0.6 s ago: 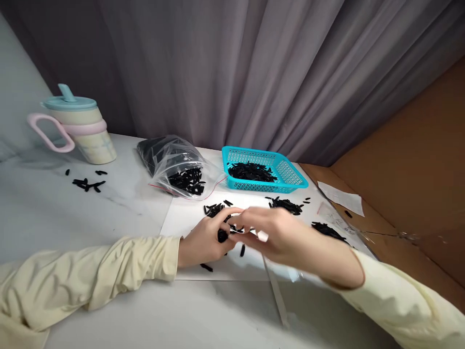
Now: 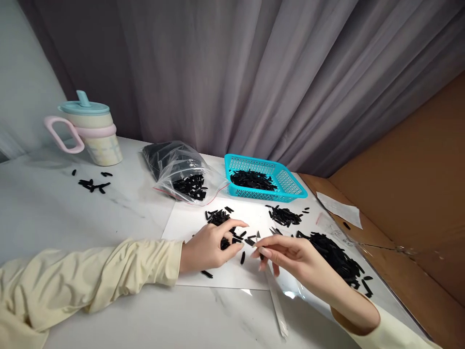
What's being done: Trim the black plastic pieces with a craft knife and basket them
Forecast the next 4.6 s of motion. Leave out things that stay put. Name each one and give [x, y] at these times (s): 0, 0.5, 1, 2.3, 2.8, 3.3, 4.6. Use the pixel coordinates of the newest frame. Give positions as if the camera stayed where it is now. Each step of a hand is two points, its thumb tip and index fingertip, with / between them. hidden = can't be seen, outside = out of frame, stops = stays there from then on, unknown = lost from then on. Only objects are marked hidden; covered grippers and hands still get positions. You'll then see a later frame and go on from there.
handful of black plastic pieces: [225, 243] [225, 251] [227, 254] [227, 261] [227, 264] stops
small black plastic piece: [251, 243] [249, 259] [254, 256] [254, 260] [255, 263] stops
left hand: [240, 246]/[246, 227] [245, 254]/[251, 252] [244, 256]/[252, 249] [244, 261]/[249, 258] [242, 263]/[250, 262] [242, 263]/[251, 265] [240, 264]/[248, 266]
right hand: [261, 247]/[252, 249] [253, 262]/[249, 262] [258, 261]/[248, 253] [260, 266]/[260, 259] [261, 267]/[259, 260] [261, 265]/[254, 259] [263, 262]/[262, 264]

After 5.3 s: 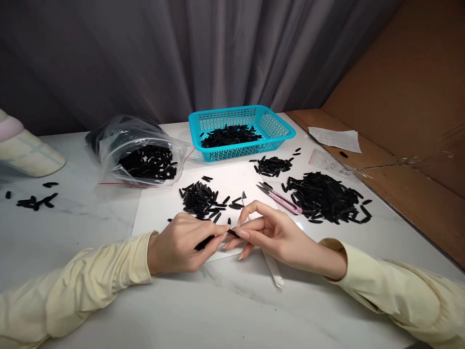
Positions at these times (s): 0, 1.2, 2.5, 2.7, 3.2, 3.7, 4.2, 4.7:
handful of black plastic pieces: [203, 242] [203, 242] [199, 218] [199, 216] [203, 223] [202, 227] [201, 238] [201, 233]
small black plastic piece: hidden hidden hidden hidden hidden [231, 219] [231, 229] [240, 222]
left hand: [220, 234]/[231, 234] [221, 234]/[229, 233] [218, 214]/[219, 193] [218, 216]/[216, 194] [213, 224]/[218, 186] [222, 226]/[228, 209] [222, 230]/[233, 223] [222, 227]/[231, 226]
right hand: [239, 230]/[244, 226] [241, 229]/[240, 217] [239, 143]/[233, 134] [220, 189]/[215, 196] [212, 221]/[205, 226] [236, 219]/[237, 226] [231, 236]/[238, 230] [239, 226]/[251, 224]

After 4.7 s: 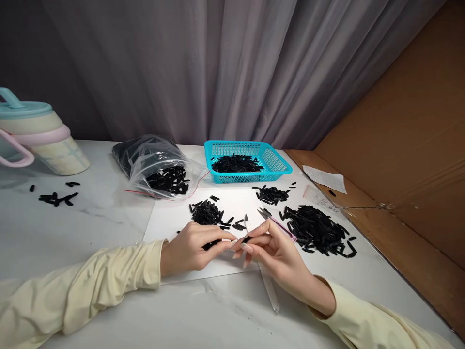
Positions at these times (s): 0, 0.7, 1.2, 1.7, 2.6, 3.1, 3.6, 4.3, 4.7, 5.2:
handful of black plastic pieces: [210, 245] [210, 251] [210, 246] [209, 247] [209, 247] [208, 248] [209, 250] [209, 242] [207, 225] [200, 234]
small black plastic piece: [246, 239] [240, 246] [236, 241] [236, 240] [236, 240] [236, 240] [237, 243] [243, 233] hidden hidden
left hand: [229, 243]/[237, 242] [230, 247]/[240, 243] [228, 244]/[237, 241] [229, 244]/[240, 238] [226, 242]/[238, 236] [226, 242]/[238, 237] [227, 245]/[241, 240] [228, 241]/[242, 228] [230, 220]/[233, 221] [229, 212]/[229, 199]
right hand: [245, 242]/[254, 243] [238, 250]/[250, 249] [243, 243]/[242, 247] [244, 239]/[247, 250] [247, 240]/[247, 247] [246, 241]/[247, 247] [246, 247]/[246, 254] [255, 238]/[252, 244] [284, 190]/[279, 196] [215, 230]/[216, 218]

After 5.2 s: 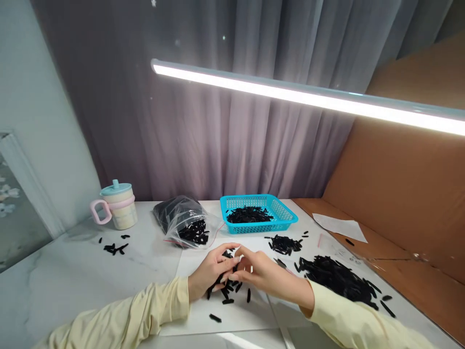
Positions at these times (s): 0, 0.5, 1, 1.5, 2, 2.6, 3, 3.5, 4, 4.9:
handful of black plastic pieces: [219, 279] [220, 281] [222, 274] [220, 277] [222, 274] [217, 274] [215, 271] [219, 266] stops
small black plastic piece: hidden hidden hidden hidden hidden hidden [240, 258] [244, 267] stops
left hand: [241, 256]/[242, 247] [241, 260]/[248, 256] [239, 252]/[246, 261] [237, 261]/[245, 255] [241, 257]/[245, 261] [237, 252]/[243, 255] [235, 249]/[236, 257] [238, 268]/[242, 275] [238, 266]/[244, 274] [237, 267]/[244, 272]
right hand: [231, 274]/[231, 263] [231, 273]/[233, 279] [235, 268]/[232, 272] [230, 262]/[233, 269] [233, 266]/[235, 268] [235, 263]/[236, 271] [246, 260]/[240, 261] [251, 273]/[245, 264] [249, 271]/[246, 266] [249, 273]/[249, 272]

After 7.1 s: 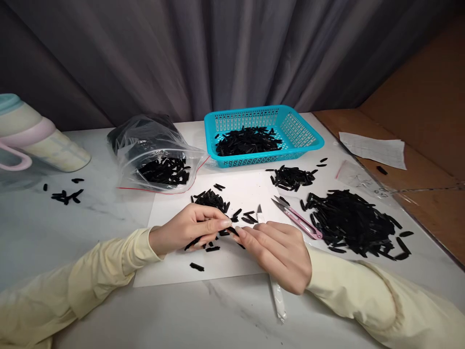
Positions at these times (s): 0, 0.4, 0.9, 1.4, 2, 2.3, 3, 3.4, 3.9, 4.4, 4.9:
handful of black plastic pieces: [194, 241] [193, 242] [197, 226] [196, 223] [190, 233] [195, 235] [198, 243] stops
small black plastic piece: [232, 231] [232, 233] [273, 180] hidden hidden hidden hidden hidden hidden hidden hidden
small black plastic piece: hidden hidden hidden hidden hidden [228, 222] [238, 226] stops
left hand: [228, 222]/[228, 234] [228, 224]/[225, 237] [221, 202]/[232, 211] [212, 188]/[232, 201] [210, 187]/[210, 223] [223, 211]/[231, 220] [231, 224]/[231, 236] [230, 225]/[232, 235] [231, 227]/[234, 234] [232, 230]/[234, 235] [231, 229]/[236, 230]
right hand: [245, 246]/[238, 239] [239, 240]/[238, 239] [283, 183]/[291, 192] [275, 190]/[273, 192] [211, 221]/[211, 226] [237, 222]/[241, 232] [248, 230]/[242, 236] [248, 229]/[238, 229] stops

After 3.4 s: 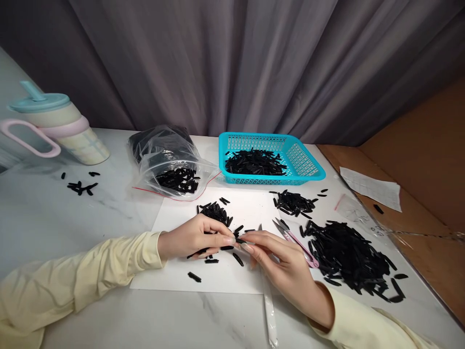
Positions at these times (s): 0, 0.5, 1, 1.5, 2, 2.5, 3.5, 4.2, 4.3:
handful of black plastic pieces: [201, 252] [200, 253] [200, 253] [200, 253] [201, 253] [201, 254] [212, 233] [213, 238] [212, 238]
left hand: [233, 239]/[234, 249] [234, 242]/[235, 249] [235, 244]/[235, 249] [234, 244]/[237, 246] [235, 241]/[238, 243] [234, 244]/[238, 242] [232, 248]/[238, 220] [232, 255]/[240, 226] [235, 254]/[240, 234]
right hand: [250, 246]/[240, 244] [251, 247]/[240, 244] [251, 248]/[241, 245] [252, 248]/[242, 244] [251, 251]/[243, 243] [248, 251]/[242, 242] [233, 217]/[229, 223] [232, 238]/[231, 244] [238, 237]/[244, 249]

